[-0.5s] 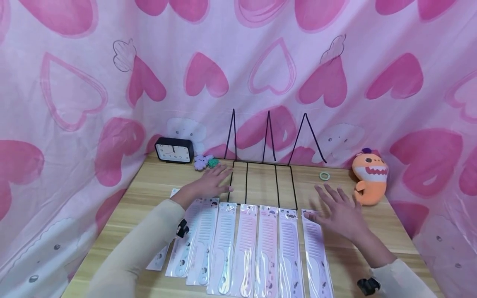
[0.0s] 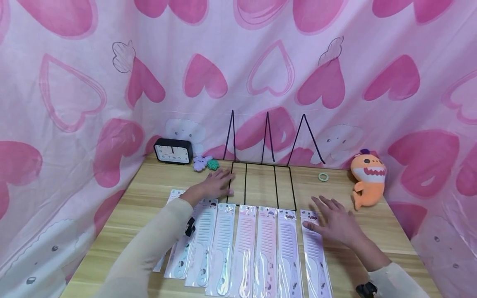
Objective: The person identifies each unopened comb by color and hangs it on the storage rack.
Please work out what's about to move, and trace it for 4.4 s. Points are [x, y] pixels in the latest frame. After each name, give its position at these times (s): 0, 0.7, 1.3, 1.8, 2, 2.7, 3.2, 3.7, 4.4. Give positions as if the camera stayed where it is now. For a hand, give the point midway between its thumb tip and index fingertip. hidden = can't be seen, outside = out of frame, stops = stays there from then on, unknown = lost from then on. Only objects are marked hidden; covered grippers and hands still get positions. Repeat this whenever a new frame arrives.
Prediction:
packaged purple comb: [316, 255] [316, 255] [317, 252] [320, 229] [318, 219] [313, 198] [313, 195] [307, 181] [300, 166]
right hand: [310, 212] [315, 222] [317, 216] [326, 192] [328, 184] [331, 168] [331, 164] [325, 153] [319, 137]

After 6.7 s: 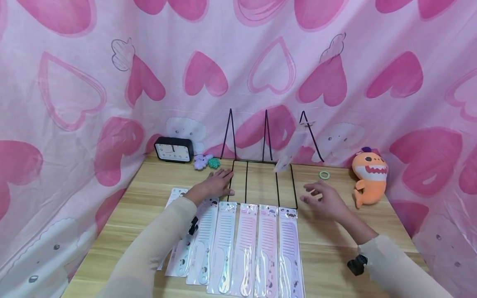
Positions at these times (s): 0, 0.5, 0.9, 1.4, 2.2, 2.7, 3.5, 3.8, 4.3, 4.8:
packaged purple comb: [290, 252] [290, 252] [290, 252] [290, 252] [290, 252] [290, 252] [293, 246] [295, 241] [299, 231] [305, 218]
right hand: [305, 192] [297, 216] [295, 217] [294, 216] [295, 217] [295, 216] [301, 205] [303, 200] [309, 192] [318, 183]

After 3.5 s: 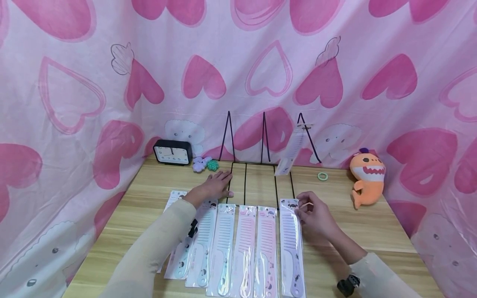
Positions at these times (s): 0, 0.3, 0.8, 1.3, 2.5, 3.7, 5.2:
packaged purple comb: [291, 247] [293, 242] [297, 231] [302, 218] [311, 201] [307, 189] [297, 162]
right hand: [299, 206] [302, 201] [307, 193] [315, 184] [330, 169] [326, 160] [317, 138]

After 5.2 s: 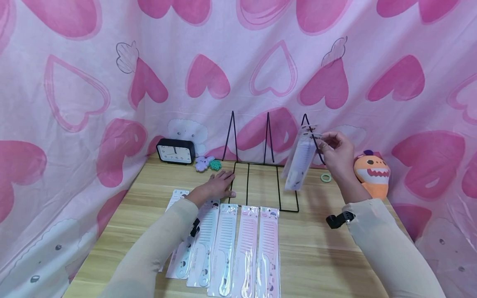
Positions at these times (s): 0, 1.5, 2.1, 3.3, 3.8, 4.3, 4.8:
right hand: [321, 139] [315, 156] [294, 191] [274, 217] [273, 217] [274, 214] [277, 206]

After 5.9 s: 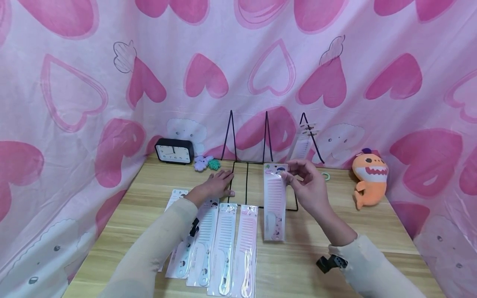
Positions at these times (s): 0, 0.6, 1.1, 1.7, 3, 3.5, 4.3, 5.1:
packaged pink comb: [275, 204] [271, 196] [269, 192] [267, 179] [262, 158] [260, 153] stops
right hand: [287, 170] [286, 167] [283, 162] [279, 149] [277, 132] [276, 132] [266, 173] [254, 213]

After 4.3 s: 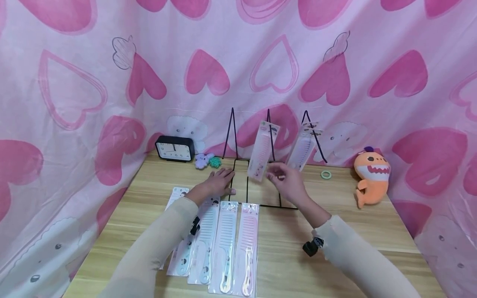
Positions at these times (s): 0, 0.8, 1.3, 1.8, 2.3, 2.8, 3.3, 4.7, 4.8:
packaged pink comb: [247, 248] [247, 248] [247, 249] [248, 246] [248, 241] [257, 222] [269, 205] [271, 179] [270, 178]
right hand: [268, 172] [256, 211] [256, 212] [256, 208] [258, 200] [267, 185] [285, 172] [282, 150] [282, 149]

